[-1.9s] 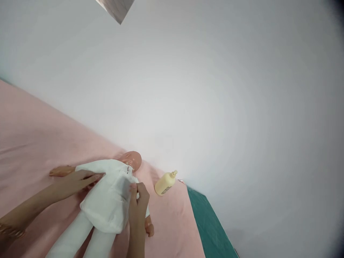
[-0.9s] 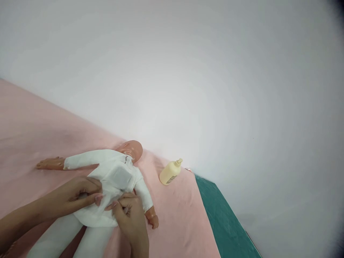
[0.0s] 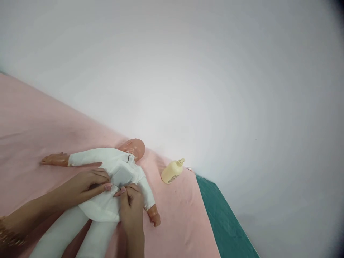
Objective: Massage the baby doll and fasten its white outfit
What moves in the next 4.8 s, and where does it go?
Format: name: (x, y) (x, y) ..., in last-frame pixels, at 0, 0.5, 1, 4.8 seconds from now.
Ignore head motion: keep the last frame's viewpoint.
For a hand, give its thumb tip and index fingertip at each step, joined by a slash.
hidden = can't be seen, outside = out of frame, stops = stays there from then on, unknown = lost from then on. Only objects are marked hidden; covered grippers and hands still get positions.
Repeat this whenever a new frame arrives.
right hand: (124, 187)/(112, 198) (126, 186)/(114, 193) (131, 176)/(126, 171) (121, 185)/(108, 200)

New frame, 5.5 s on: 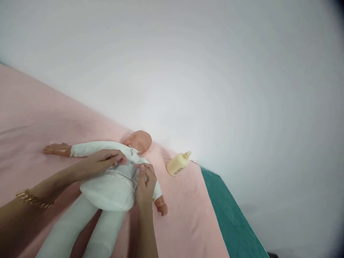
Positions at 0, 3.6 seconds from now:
left hand: (121, 156)/(123, 165) (117, 173)/(115, 179)
right hand: (144, 166)/(133, 167) (131, 174)/(120, 184)

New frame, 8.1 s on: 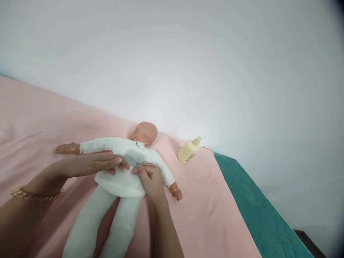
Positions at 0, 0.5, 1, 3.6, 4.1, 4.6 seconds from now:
right hand: (140, 166)/(129, 172) (143, 164)/(133, 170) (151, 160)/(141, 162) (133, 172)/(123, 191) (140, 165)/(125, 180) (140, 163)/(127, 173)

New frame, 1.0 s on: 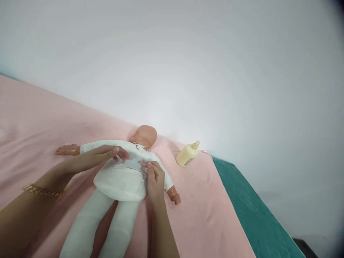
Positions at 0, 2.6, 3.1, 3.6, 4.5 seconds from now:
left hand: (121, 149)/(127, 158) (126, 176)/(124, 188) unknown
right hand: (150, 163)/(140, 165) (132, 175)/(121, 194) (139, 168)/(124, 183) (139, 166)/(126, 176) (145, 163)/(134, 171)

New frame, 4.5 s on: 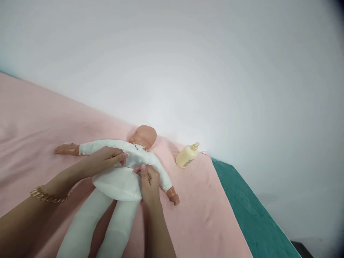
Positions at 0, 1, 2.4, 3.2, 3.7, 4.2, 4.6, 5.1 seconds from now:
left hand: (128, 155)/(122, 167) (132, 154)/(134, 154) unknown
right hand: (144, 164)/(133, 171) (139, 163)/(136, 156) (132, 177)/(123, 193) (132, 171)/(120, 187) (137, 168)/(123, 181) (141, 165)/(129, 176) (149, 161)/(138, 165) (143, 156)/(136, 161)

